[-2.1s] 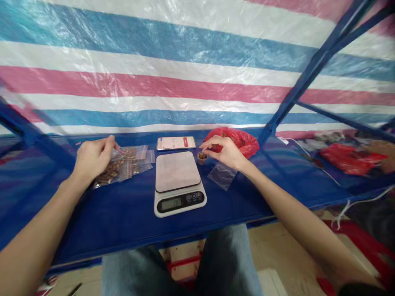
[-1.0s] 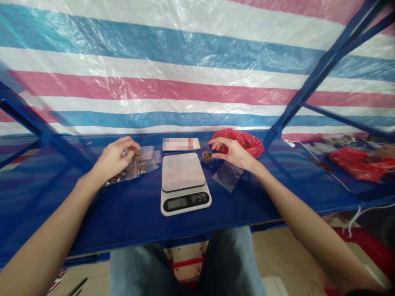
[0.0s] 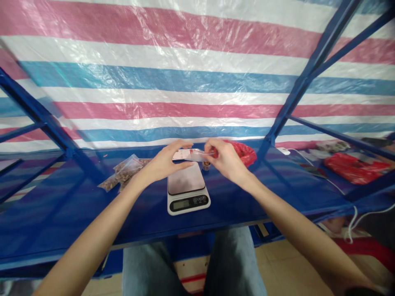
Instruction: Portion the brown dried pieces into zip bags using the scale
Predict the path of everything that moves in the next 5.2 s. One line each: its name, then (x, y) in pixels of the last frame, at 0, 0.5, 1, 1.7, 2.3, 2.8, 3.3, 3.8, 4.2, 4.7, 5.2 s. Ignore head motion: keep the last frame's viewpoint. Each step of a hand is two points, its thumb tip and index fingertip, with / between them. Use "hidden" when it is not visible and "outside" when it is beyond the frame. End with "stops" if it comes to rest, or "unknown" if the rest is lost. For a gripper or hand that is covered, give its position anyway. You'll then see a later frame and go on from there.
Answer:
small clear plastic cup: (206, 165) (206, 165) (206, 165) (206, 165) (206, 165) (204, 160) (177, 150) (168, 150) (162, 148) (204, 159) hidden
clear zip bag: (196, 155) (182, 159) (182, 162) (176, 160) (172, 159) (170, 157) (167, 156) (164, 155) (159, 154) (166, 159) (176, 157)
left hand: (192, 162)/(193, 147) (181, 158)/(178, 161) (181, 162)/(190, 153) (180, 165)/(191, 158) (174, 157)/(178, 156) (174, 158)/(177, 156) (172, 157)/(174, 153) (172, 156)/(172, 149) (175, 154)/(170, 153) (168, 147)/(166, 141) (186, 143)/(180, 148)
right hand: (204, 154)/(209, 154) (186, 161)/(180, 158) (186, 165)/(179, 167) (181, 174)/(173, 174) (202, 153)/(199, 148) (202, 164)/(203, 160) (172, 157)/(171, 147) (171, 153)/(163, 151) (169, 147)/(158, 151) (201, 162)/(209, 164) (184, 146)/(186, 152)

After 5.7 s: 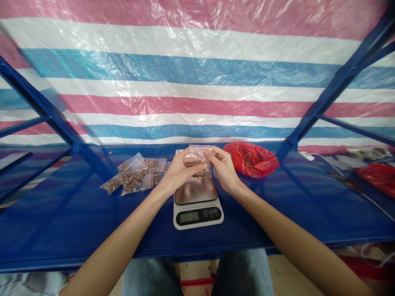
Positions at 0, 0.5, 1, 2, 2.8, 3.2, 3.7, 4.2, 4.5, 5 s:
clear zip bag: (196, 162) (198, 166) (197, 165) (197, 166) (197, 167) (197, 163) (203, 160) (209, 160) (212, 163) (215, 164)
left hand: (211, 166)/(204, 156) (198, 150)/(199, 159) (194, 150)/(195, 157) (205, 160)/(195, 164) (207, 164)/(200, 165) (195, 165)/(204, 161) (197, 160)/(203, 160) (200, 156)/(206, 156) (204, 158)/(210, 156) (215, 155)/(215, 157)
right hand: (204, 151)/(207, 159) (204, 152)/(204, 160) (205, 152)/(207, 160) (200, 157)/(199, 146) (200, 163)/(202, 164) (202, 169)/(195, 172) (217, 189)/(202, 168) (232, 160)/(227, 158) (230, 164)/(225, 162) (229, 165)/(224, 158)

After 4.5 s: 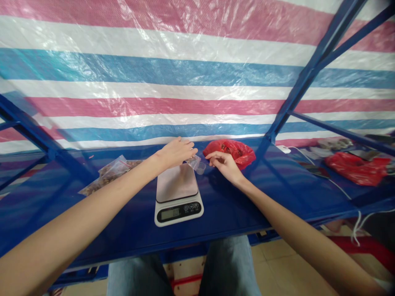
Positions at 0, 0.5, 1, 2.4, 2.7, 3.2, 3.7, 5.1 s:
clear zip bag: (194, 161) (197, 161) (201, 159) (128, 157) (124, 156) (130, 159) (137, 167) (139, 171)
left hand: (186, 156)/(192, 154) (197, 153)/(197, 154) (206, 151)/(206, 153) (136, 157)/(135, 157) (136, 157)/(129, 147) (135, 160)/(133, 160) (143, 164)/(135, 167) (143, 166)/(135, 172)
right hand: (210, 160)/(206, 159) (210, 162)/(206, 155) (214, 167)/(209, 155) (214, 176)/(209, 172) (216, 173)/(215, 177) (204, 162)/(202, 161) (211, 169)/(212, 172) (201, 162)/(202, 164)

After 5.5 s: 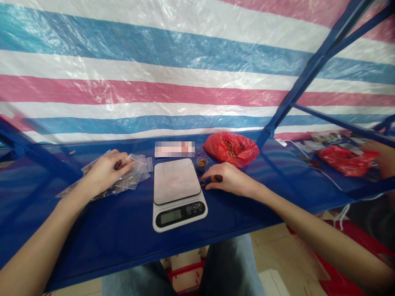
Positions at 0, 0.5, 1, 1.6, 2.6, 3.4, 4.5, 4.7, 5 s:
small clear plastic cup: (201, 164) (201, 164) (201, 164) (201, 164) (201, 164) (201, 164) (202, 158) (191, 161) (175, 177)
left hand: (134, 163)/(125, 169) (135, 163)/(124, 170) (134, 163)/(124, 169) (134, 163)/(124, 169) (135, 163)/(125, 170) (134, 162)/(123, 169) (134, 161)/(123, 169) (134, 161)/(122, 169) (134, 161)/(132, 160)
right hand: (204, 187)/(201, 181) (202, 155)/(200, 155) (206, 148)/(205, 153) (211, 169)/(214, 171) (203, 156)/(201, 154) (215, 207)/(200, 207) (198, 163)/(198, 139) (187, 167)/(185, 138) (175, 179)/(167, 147)

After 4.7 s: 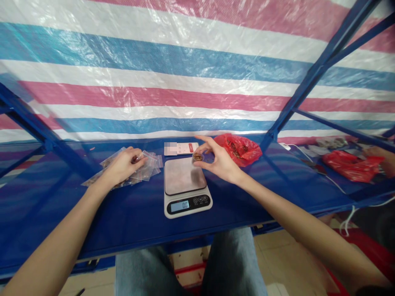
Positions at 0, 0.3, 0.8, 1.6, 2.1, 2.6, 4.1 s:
small clear plastic cup: (197, 159) (182, 172) stops
left hand: (147, 158)/(137, 164) (147, 158)/(144, 157) (128, 148)/(123, 152) (126, 152)/(130, 149) (129, 152)/(135, 150) (129, 154)/(136, 151) (139, 156)/(145, 158)
right hand: (195, 163)/(194, 137) (184, 173)/(178, 145) (231, 131)/(232, 134) (237, 133)/(239, 129) (226, 149)/(218, 146) (231, 140)/(228, 141) (184, 158)/(178, 151)

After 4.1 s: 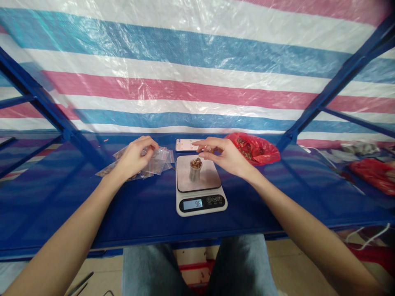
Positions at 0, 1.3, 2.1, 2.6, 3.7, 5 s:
small clear plastic cup: (196, 169) (196, 169) (196, 169) (196, 169) hidden (201, 154)
clear zip bag: (157, 160) (156, 160) (194, 137) (192, 145) hidden (184, 155)
left hand: (152, 149)/(158, 152) (160, 162)/(156, 148) (196, 142)/(195, 127) (192, 145)/(188, 148) (185, 153)/(196, 147) (187, 153)/(186, 153)
right hand: (200, 154)/(193, 147) (212, 147)/(204, 148) (199, 132)/(199, 131) (197, 148)/(193, 147) (188, 166)/(174, 166) (196, 164)/(197, 155)

